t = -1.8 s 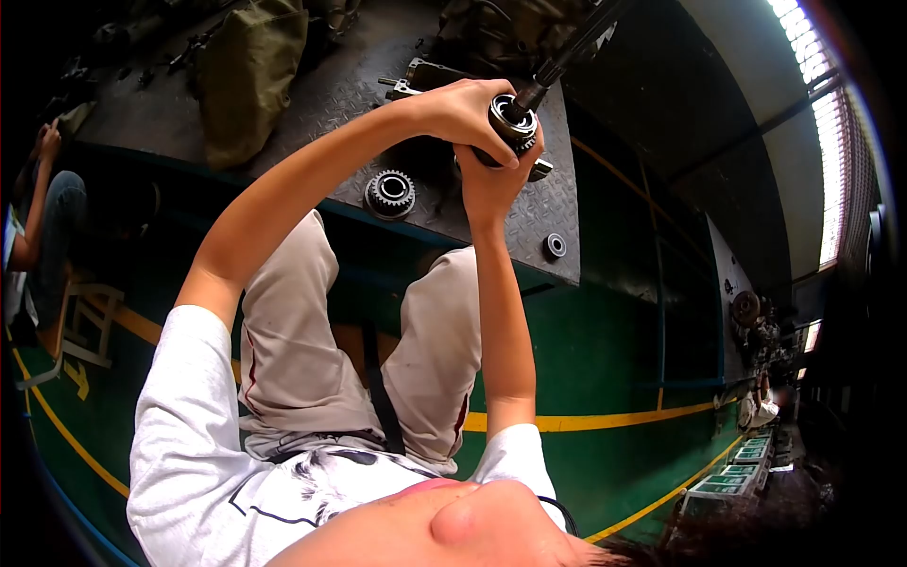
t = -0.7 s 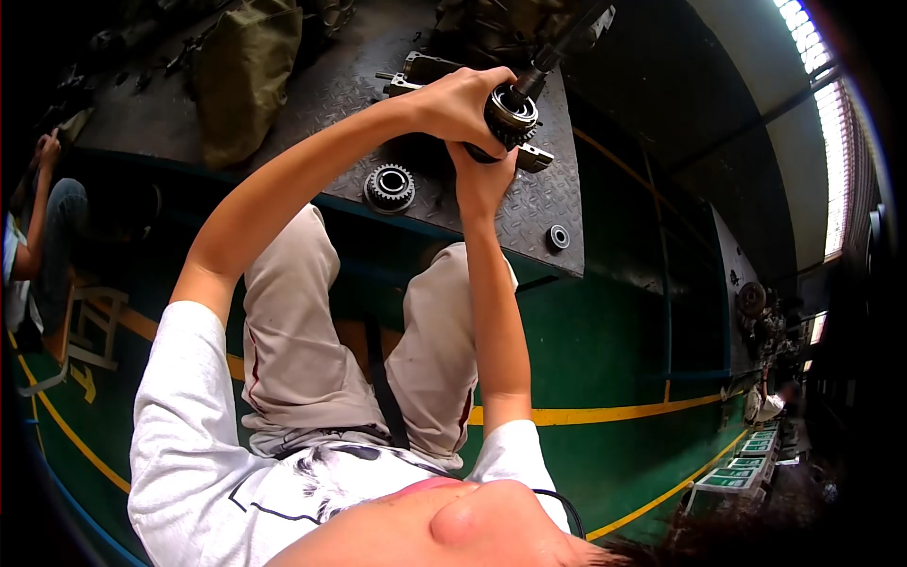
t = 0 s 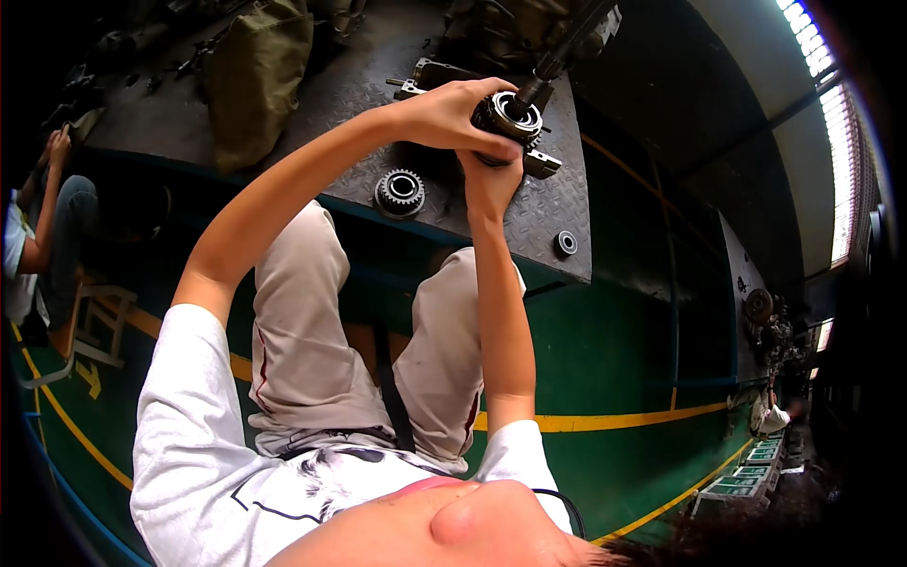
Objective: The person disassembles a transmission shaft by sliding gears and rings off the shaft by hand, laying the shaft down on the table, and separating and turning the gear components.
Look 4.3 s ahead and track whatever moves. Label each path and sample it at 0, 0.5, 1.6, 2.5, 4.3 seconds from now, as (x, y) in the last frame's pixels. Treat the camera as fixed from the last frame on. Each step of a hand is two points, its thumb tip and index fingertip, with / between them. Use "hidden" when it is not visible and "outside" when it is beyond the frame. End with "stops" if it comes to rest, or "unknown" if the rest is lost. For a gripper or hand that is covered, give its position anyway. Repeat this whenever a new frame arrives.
long splined transmission shaft: (531, 92) (525, 92) (538, 82) (533, 95) (516, 111)
small dark gear with shiny hub: (510, 119) (508, 117) (531, 100) (520, 122) hidden
left hand: (504, 161)/(517, 97) (519, 145)/(511, 97) (535, 143)/(531, 81) (520, 157)/(521, 102) outside

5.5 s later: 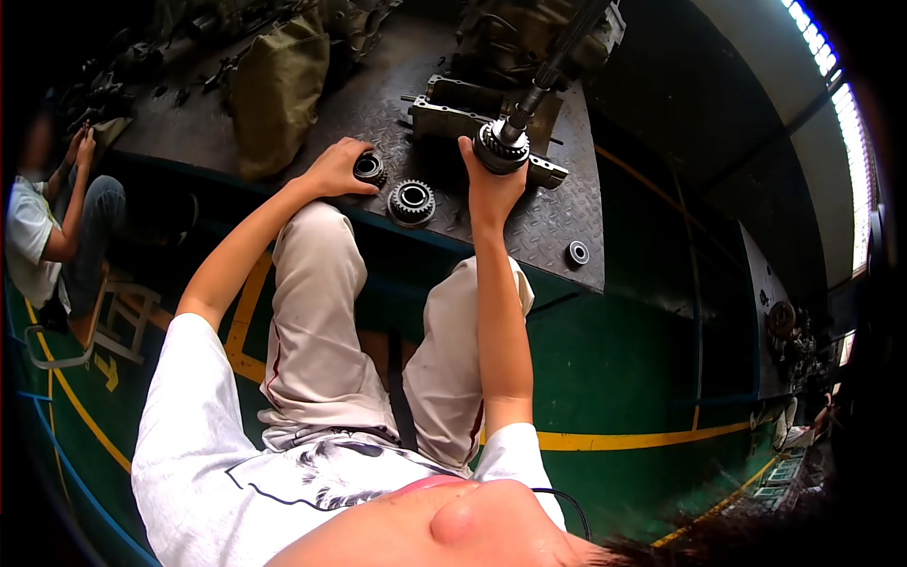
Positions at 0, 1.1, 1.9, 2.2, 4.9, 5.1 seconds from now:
large stacked steel gear: (411, 198) (415, 201) (416, 204) (414, 199) (585, 10) (583, 10)
steel synchronizer sleeve ring: (411, 214) (417, 214) (416, 216) (415, 210) (587, 20) (586, 21)
left hand: (374, 187)/(371, 149) (399, 226)/(429, 184) (399, 230)/(428, 185) (398, 226)/(427, 182) outside (555, 12)/(562, 1)

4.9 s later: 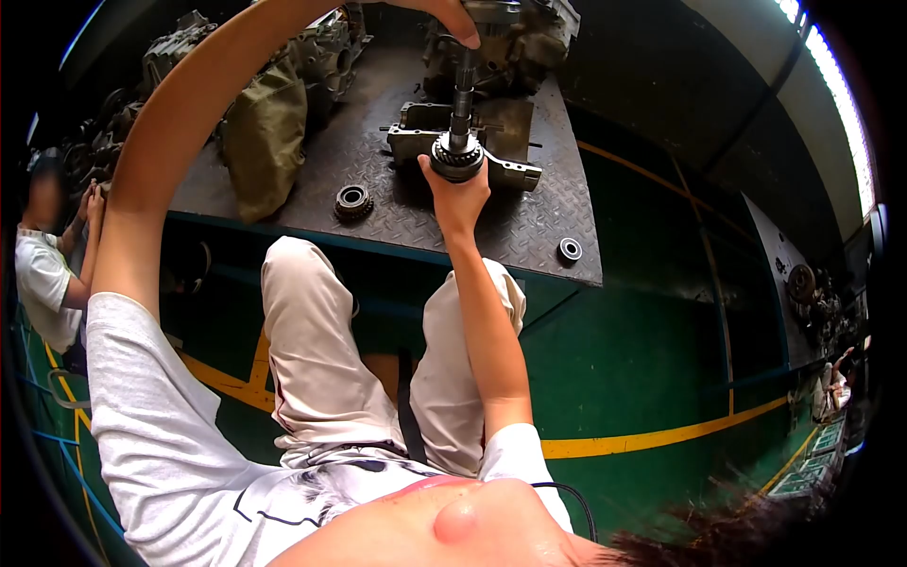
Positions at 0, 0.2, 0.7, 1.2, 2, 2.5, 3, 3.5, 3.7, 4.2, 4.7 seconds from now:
long splined transmission shaft: (461, 123) (460, 125) (465, 125) (465, 130) (466, 144) (468, 147) (482, 96) stops
large stacked steel gear: (490, 7) (487, 8) (485, 54) (486, 65) (483, 93) (483, 94) (479, 113) stops
steel synchronizer sleeve ring: (490, 16) (489, 16) (488, 69) (490, 80) (485, 108) (486, 111) (479, 129) (466, 147) (463, 157) stops
left hand: (466, 1)/outside (461, 17)/(475, 6) (470, 102)/(494, 65) (466, 109)/(499, 67) (463, 137)/(495, 91) (476, 139)/(487, 92) (473, 153)/(475, 106) (465, 151)/(480, 107) (468, 147)/(481, 108) (465, 187)/(474, 122) (475, 146)/(474, 103)
right hand: (423, 158)/(459, 151) (423, 158)/(459, 150) (426, 156)/(461, 148) (425, 156)/(461, 148) (430, 154)/(465, 146) (433, 155)/(468, 146) (430, 157)/(464, 148) (429, 157)/(463, 147) (430, 156)/(467, 143) (444, 155)/(468, 148) (432, 156)/(467, 144)

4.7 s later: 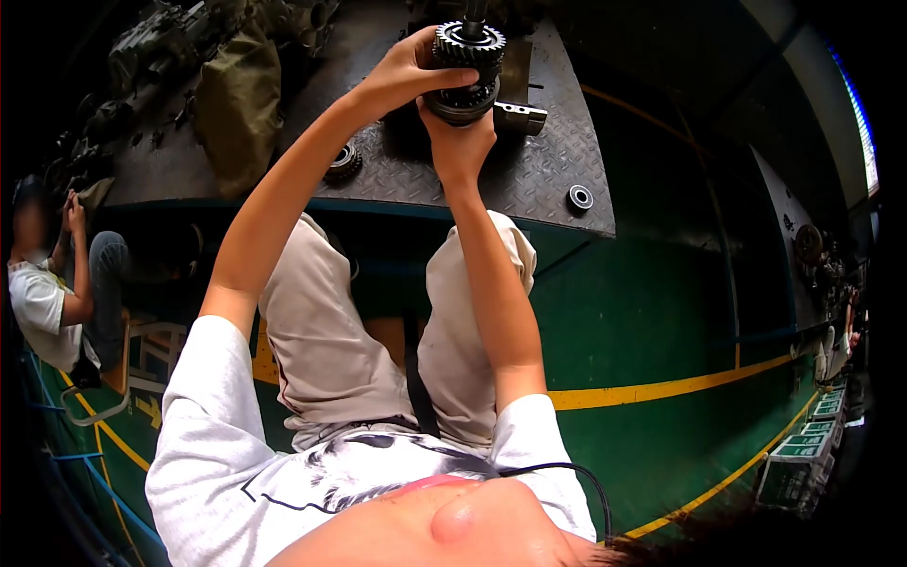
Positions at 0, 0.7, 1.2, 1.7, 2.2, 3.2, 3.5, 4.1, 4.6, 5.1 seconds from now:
long splined transmission shaft: (472, 31) (473, 28) (455, 78) (466, 33) (476, 35) (445, 52) (444, 47) (458, 46) (454, 47) (447, 46)
large stacked steel gear: (468, 51) (471, 49) (459, 33) (464, 52) (473, 56) outside outside outside outside outside
steel synchronizer sleeve ring: (461, 101) (462, 98) (452, 97) (456, 104) (463, 110) (445, 88) (443, 89) (454, 88) (450, 89) (446, 90)
left hand: (471, 88)/(468, 40) (476, 81)/(475, 46) (463, 66)/(464, 32) (472, 87)/(467, 41) (486, 96)/(480, 48) outside unknown

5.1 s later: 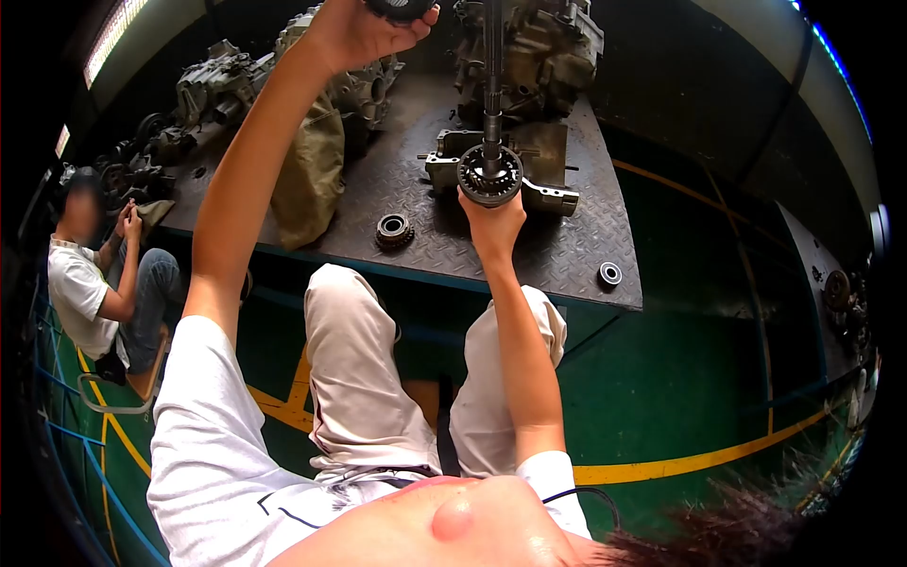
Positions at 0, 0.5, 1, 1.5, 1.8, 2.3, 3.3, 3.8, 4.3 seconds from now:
long splined transmission shaft: (491, 135) (486, 133) (476, 136) (471, 142) (471, 141) (475, 141) (469, 162) (457, 155) (477, 154)
large stacked steel gear: (401, 9) (404, 1) (431, 8) (437, 15) (440, 19) (452, 19) (464, 150) (451, 147) (472, 145)
steel synchronizer sleeve ring: (490, 175) (486, 176) (479, 179) (475, 179) (473, 181) (477, 180) (474, 189) (464, 185) (481, 183)
left hand: outside outside outside (472, 101)/(456, 101) (459, 137)/(440, 127) (458, 147)/(435, 132) (468, 173)/(438, 151) (471, 171)/(442, 144) (479, 172)/(457, 141)

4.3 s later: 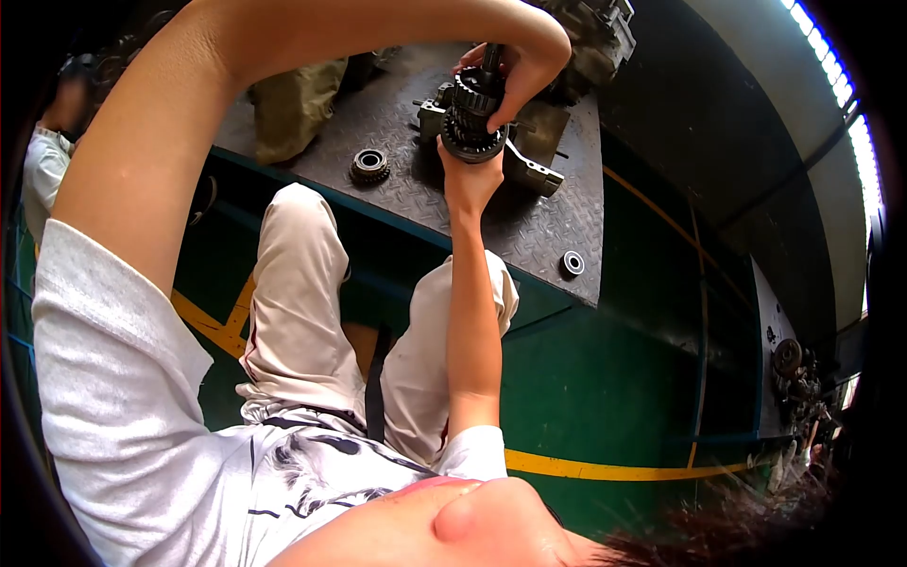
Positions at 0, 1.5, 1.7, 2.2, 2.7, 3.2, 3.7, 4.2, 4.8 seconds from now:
long splined transmission shaft: (478, 108) (474, 84) (476, 83) (488, 88) (486, 89) (497, 95) (516, 99) (522, 106) (521, 105)
large stacked steel gear: (476, 96) (471, 104) (474, 103) (481, 110) (481, 111) (488, 113) (499, 115) stops
steel synchronizer sleeve ring: (473, 137) (470, 134) (474, 141) (475, 145) (475, 138) (480, 139) (489, 138) stops
left hand: (475, 123)/(462, 90) (489, 155)/(467, 110) (482, 137)/(474, 100) (482, 135)/(484, 101) (484, 156)/(482, 112) (488, 163)/(483, 103) (491, 156)/(491, 110) (501, 157)/(488, 103) (501, 153)/(491, 109)
right hand: (441, 137)/(478, 127) (455, 140)/(475, 132) (444, 140)/(475, 131) (441, 141)/(486, 130) (448, 140)/(484, 135) (452, 144)/(487, 131) (464, 144)/(479, 134) (460, 157)/(479, 143) (461, 151)/(477, 138)

